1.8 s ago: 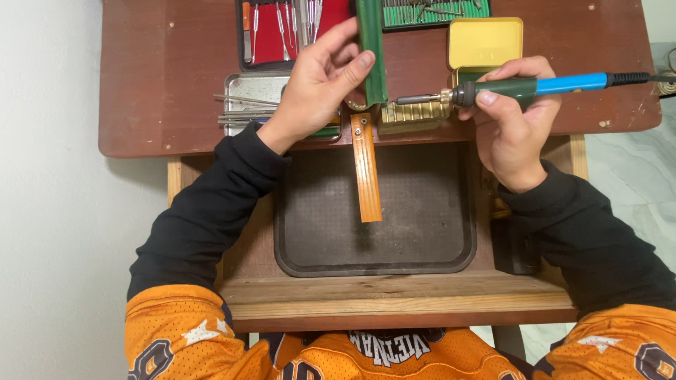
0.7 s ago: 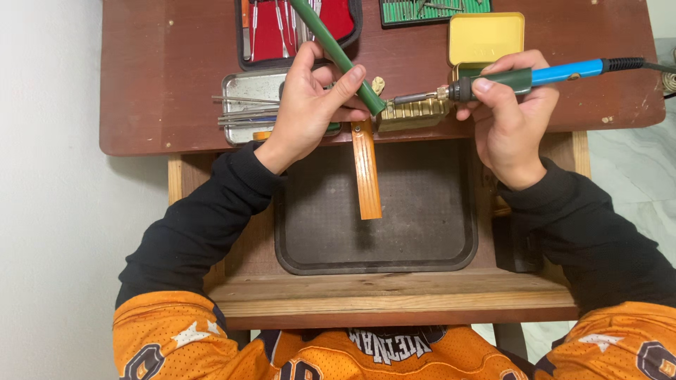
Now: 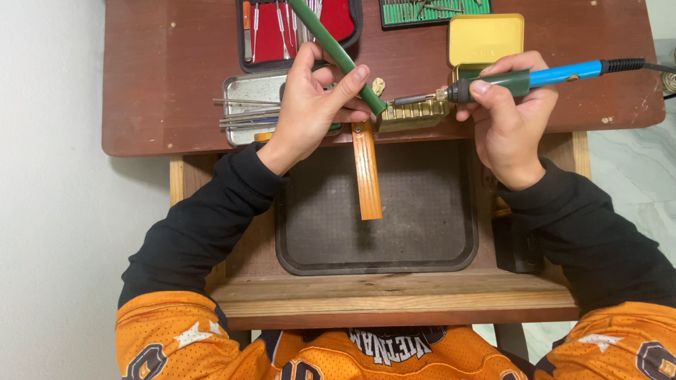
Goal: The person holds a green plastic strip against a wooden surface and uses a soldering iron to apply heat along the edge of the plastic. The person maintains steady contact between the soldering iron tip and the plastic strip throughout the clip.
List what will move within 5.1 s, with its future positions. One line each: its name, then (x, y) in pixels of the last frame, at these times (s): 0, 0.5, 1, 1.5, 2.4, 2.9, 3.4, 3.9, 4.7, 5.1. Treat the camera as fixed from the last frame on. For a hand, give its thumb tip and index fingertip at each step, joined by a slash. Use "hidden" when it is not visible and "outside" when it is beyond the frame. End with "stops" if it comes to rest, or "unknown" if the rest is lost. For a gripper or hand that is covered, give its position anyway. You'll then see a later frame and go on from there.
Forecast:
left hand: (364, 70)/(340, 67) (364, 70)/(340, 66) (368, 72)/(337, 67) (369, 72)/(338, 66) (370, 73)/(338, 65) (364, 68)/(333, 61) (361, 65)/(329, 58) stops

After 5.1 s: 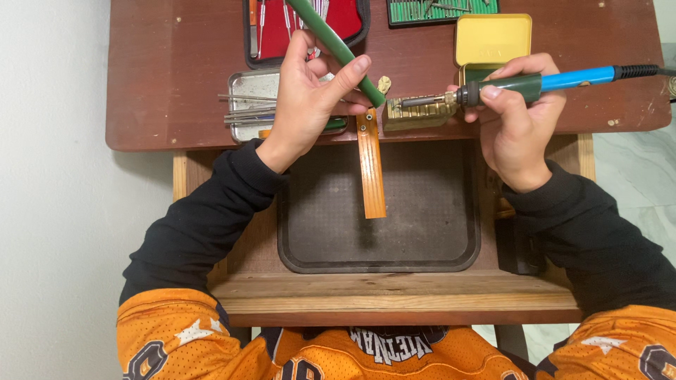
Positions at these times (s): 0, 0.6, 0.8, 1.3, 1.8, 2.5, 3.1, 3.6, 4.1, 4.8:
green plastic strip: (333, 41) (333, 41) (332, 42) (332, 42) (332, 41) (331, 41) (330, 39) (330, 39) (330, 39) (354, 37)
left hand: (366, 63)/(333, 54) (366, 63)/(334, 56) (365, 63)/(335, 53) (367, 63)/(334, 54) (365, 62)/(334, 56) (365, 62)/(334, 55) (364, 62)/(333, 57) (365, 62)/(332, 57) (364, 62)/(333, 55) (366, 69)/(358, 31)

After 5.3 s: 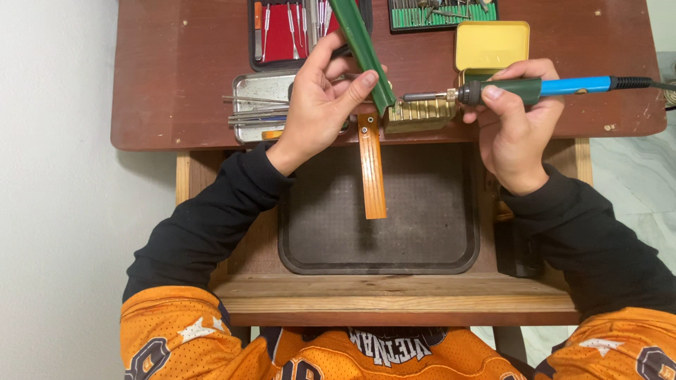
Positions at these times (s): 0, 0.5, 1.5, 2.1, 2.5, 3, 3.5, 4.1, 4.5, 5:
left hand: (372, 76)/(365, 34) (372, 77)/(362, 36) (372, 79)/(359, 35) (366, 72)/(350, 25) (366, 73)/(350, 28) (367, 72)/(351, 29) (366, 72)/(350, 30) (366, 73)/(353, 38) stops

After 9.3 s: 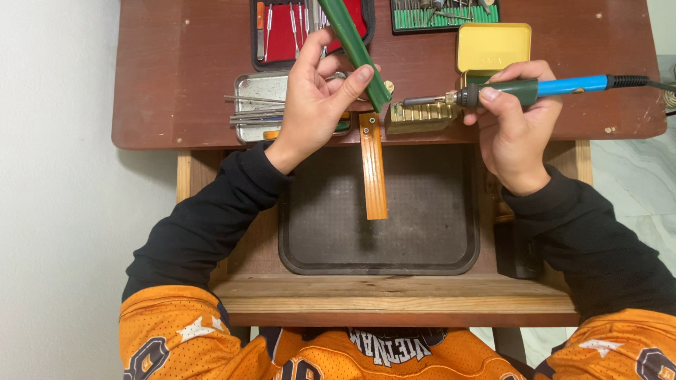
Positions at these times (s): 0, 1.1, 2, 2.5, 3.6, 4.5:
green plastic strip: (351, 42) (350, 43) (346, 60) (344, 62) (338, 63) (338, 64)
left hand: (368, 72)/(353, 34) (368, 72)/(353, 34) (369, 89)/(360, 51) (367, 90)/(355, 44) (366, 96)/(351, 59) (366, 98)/(351, 61)
right hand: (486, 88)/(501, 81) (487, 88)/(502, 80) (491, 101)/(497, 89) (485, 95)/(497, 82) (479, 97)/(491, 87) (475, 96)/(487, 89)

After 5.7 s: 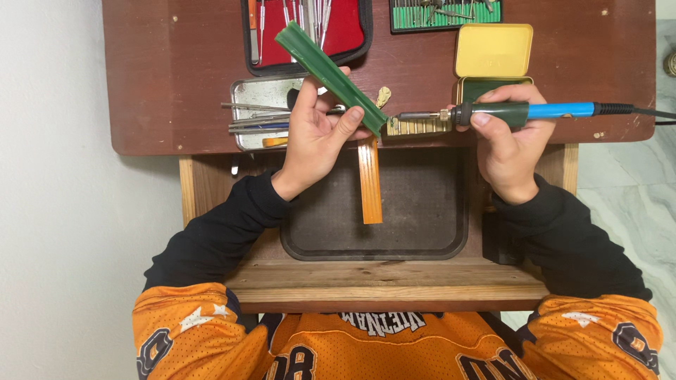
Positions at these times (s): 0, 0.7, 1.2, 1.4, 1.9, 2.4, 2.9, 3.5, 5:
green plastic strip: (332, 79) (331, 78) (331, 79) (331, 79) (331, 79) (331, 79) (331, 80) (329, 112) (330, 106)
left hand: (359, 112)/(342, 72) (359, 112)/(343, 74) (359, 112)/(343, 74) (359, 112)/(343, 73) (359, 112)/(341, 71) (359, 112)/(343, 73) (359, 112)/(342, 76) (360, 134)/(338, 104) (362, 129)/(341, 102)

